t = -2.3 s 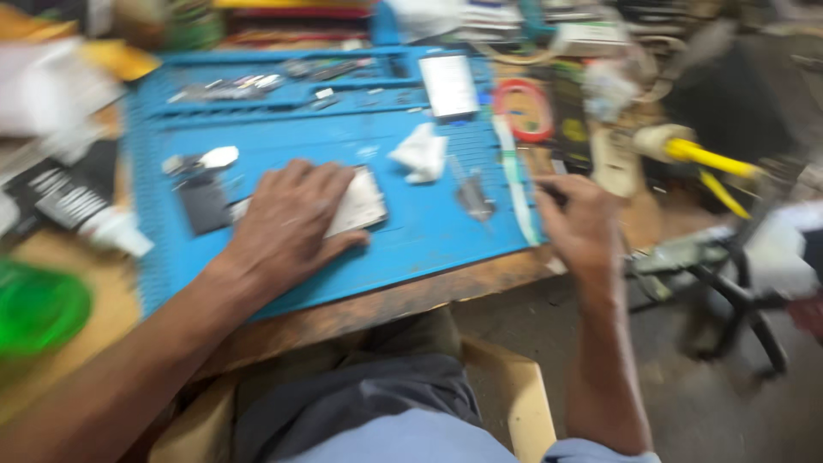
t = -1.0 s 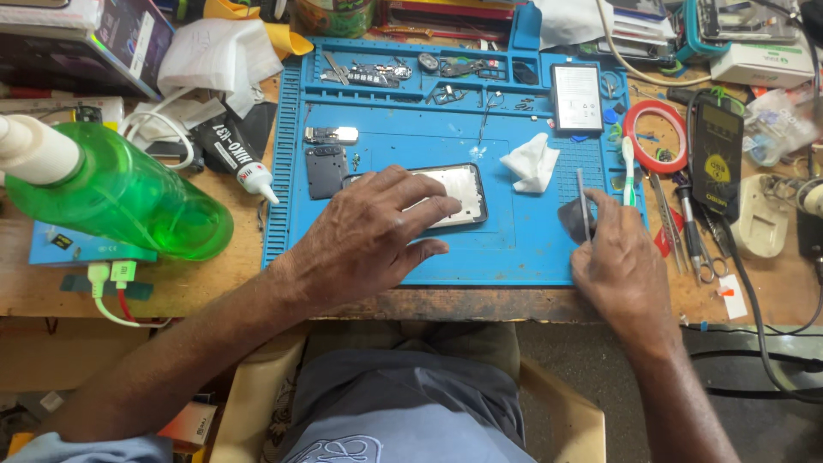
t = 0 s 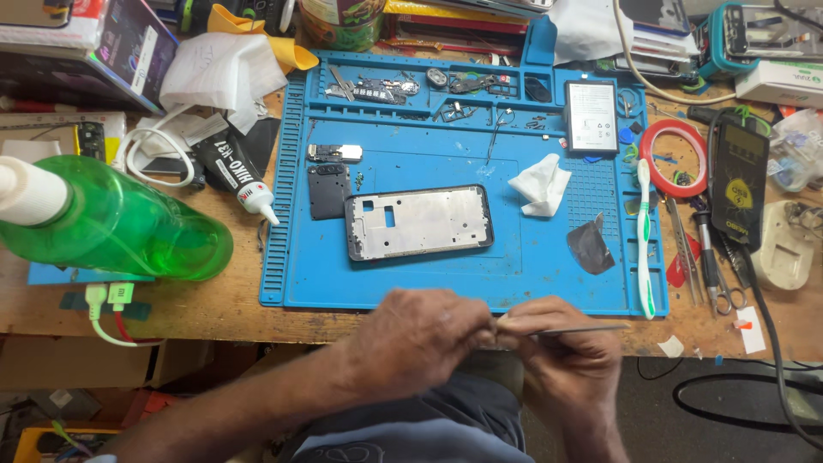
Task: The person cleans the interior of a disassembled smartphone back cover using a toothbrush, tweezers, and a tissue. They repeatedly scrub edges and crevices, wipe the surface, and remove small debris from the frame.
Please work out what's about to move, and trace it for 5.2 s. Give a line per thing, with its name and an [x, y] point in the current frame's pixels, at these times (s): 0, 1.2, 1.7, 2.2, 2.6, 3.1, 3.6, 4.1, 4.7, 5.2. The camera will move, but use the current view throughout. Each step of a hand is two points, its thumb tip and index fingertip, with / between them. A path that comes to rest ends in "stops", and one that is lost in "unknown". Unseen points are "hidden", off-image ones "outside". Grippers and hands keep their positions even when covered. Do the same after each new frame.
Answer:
smartphone frame with silver inner plate: [419, 224] [418, 224] [417, 225] [415, 226] [414, 224] [415, 226] [426, 239] [433, 237] [458, 205] [447, 210]
thin metal scraping tool: [563, 331] [527, 237] [526, 237] [525, 237] [521, 225] [523, 220] [544, 213] [554, 219] [556, 231] [556, 253]
left hand: [493, 343]/[482, 331] [448, 256]/[447, 213] [446, 258]/[446, 215] [442, 260]/[444, 215] [439, 260]/[444, 216] [441, 260]/[449, 213] [458, 272]/[454, 194] [458, 270]/[461, 185] [505, 225]/[501, 205] [503, 231]/[499, 218]
right hand: [510, 337]/[515, 321] [491, 217]/[491, 202] [489, 213]/[487, 197] [487, 213]/[484, 197] [486, 211]/[483, 195] [487, 208]/[482, 191] [504, 203]/[501, 189] [515, 199]/[510, 179] [518, 211]/[521, 198] [521, 231]/[525, 212]

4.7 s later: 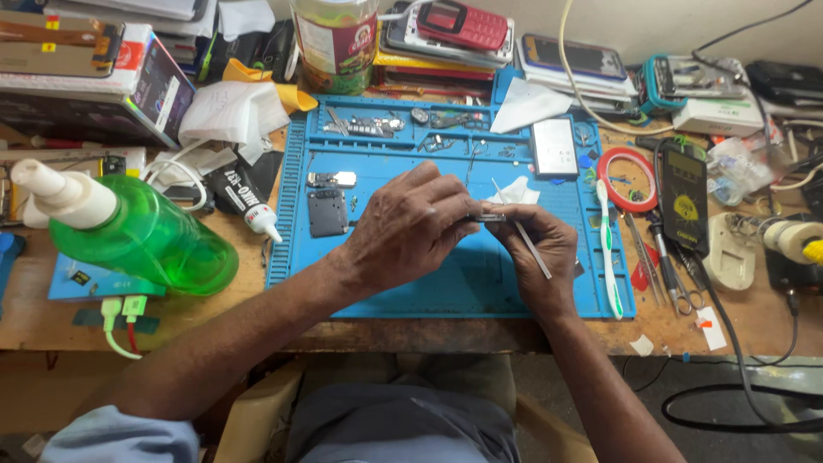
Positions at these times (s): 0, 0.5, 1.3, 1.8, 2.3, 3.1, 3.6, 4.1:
smartphone frame with silver inner plate: [437, 219] [429, 224] [421, 226] [420, 227] [450, 227] [436, 262] stops
thin metal scraping tool: [526, 239] [528, 259] [520, 263] [522, 262] [531, 253] [507, 228] [497, 226] [493, 236]
left hand: [478, 231]/[472, 214] [478, 238]/[473, 227] [480, 242]/[471, 234] [480, 241]/[473, 233] [486, 211]/[485, 198] [438, 206]/[451, 192] [436, 222]/[450, 192] [433, 222]/[450, 193]
right hand: [492, 223]/[492, 211] [495, 240]/[497, 223] [489, 243]/[491, 226] [490, 242]/[490, 227] [503, 231]/[503, 213] [478, 220]/[477, 201] [471, 223]/[467, 208] [465, 229]/[458, 215]

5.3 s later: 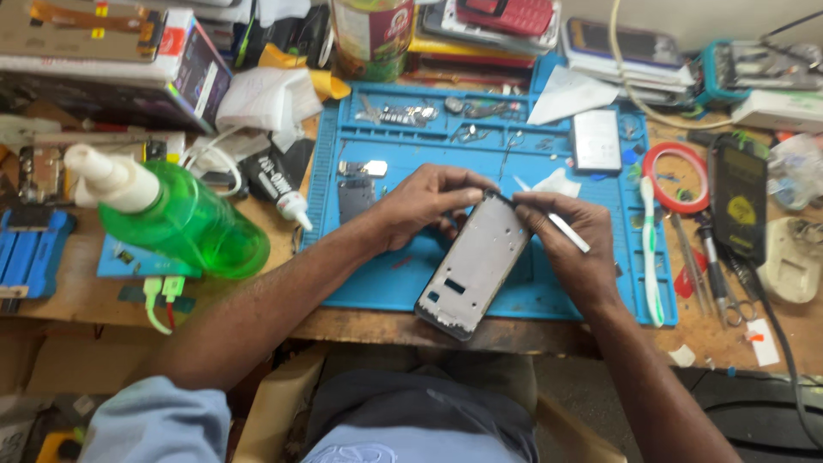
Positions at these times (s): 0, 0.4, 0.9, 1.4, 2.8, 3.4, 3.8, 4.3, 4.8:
smartphone frame with silver inner plate: [475, 265] [485, 233] [479, 250] [470, 250] [466, 251] [467, 255] stops
thin metal scraping tool: [556, 217] [579, 226] [575, 245] [502, 269] [474, 276] [481, 281] [486, 260] [490, 256] hidden
left hand: [482, 192]/[499, 188] [463, 219]/[472, 198] [437, 283]/[431, 203] [440, 313]/[412, 222] stops
right hand: [521, 208]/[515, 193] [548, 213]/[547, 194] [553, 221]/[551, 202] [465, 256]/[463, 241] [444, 266]/[438, 251] [452, 258]/[446, 244] [460, 249]/[454, 236] [468, 246]/[465, 231] [478, 237]/[478, 210]

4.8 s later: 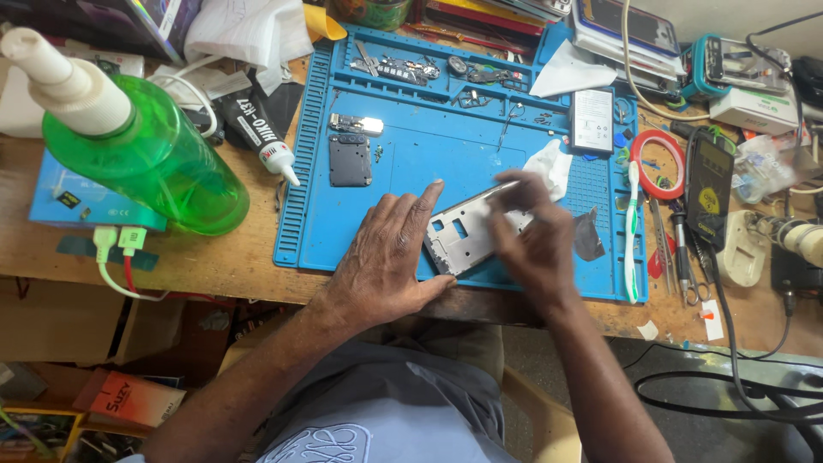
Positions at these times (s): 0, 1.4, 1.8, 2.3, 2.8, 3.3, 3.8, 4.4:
smartphone frame with silver inner plate: [484, 228] [465, 234] [455, 228] [534, 186] [540, 186] [524, 173] stops
thin metal scraping tool: hidden hidden [526, 245] [626, 133] [553, 128] [571, 146] [559, 153] [552, 148]
left hand: [447, 282]/[433, 180] [452, 281]/[434, 184] [440, 250]/[462, 165] [522, 120]/[534, 94] [508, 126]/[514, 121] [485, 119]/[489, 113] [489, 121]/[491, 118] [490, 118]/[505, 105]
right hand: [491, 207]/[495, 180] [534, 225]/[526, 196] [514, 237]/[526, 207] [572, 116]/[567, 102] [514, 121]/[509, 107] [523, 161]/[529, 121] [524, 157]/[520, 122] [521, 161]/[516, 120]

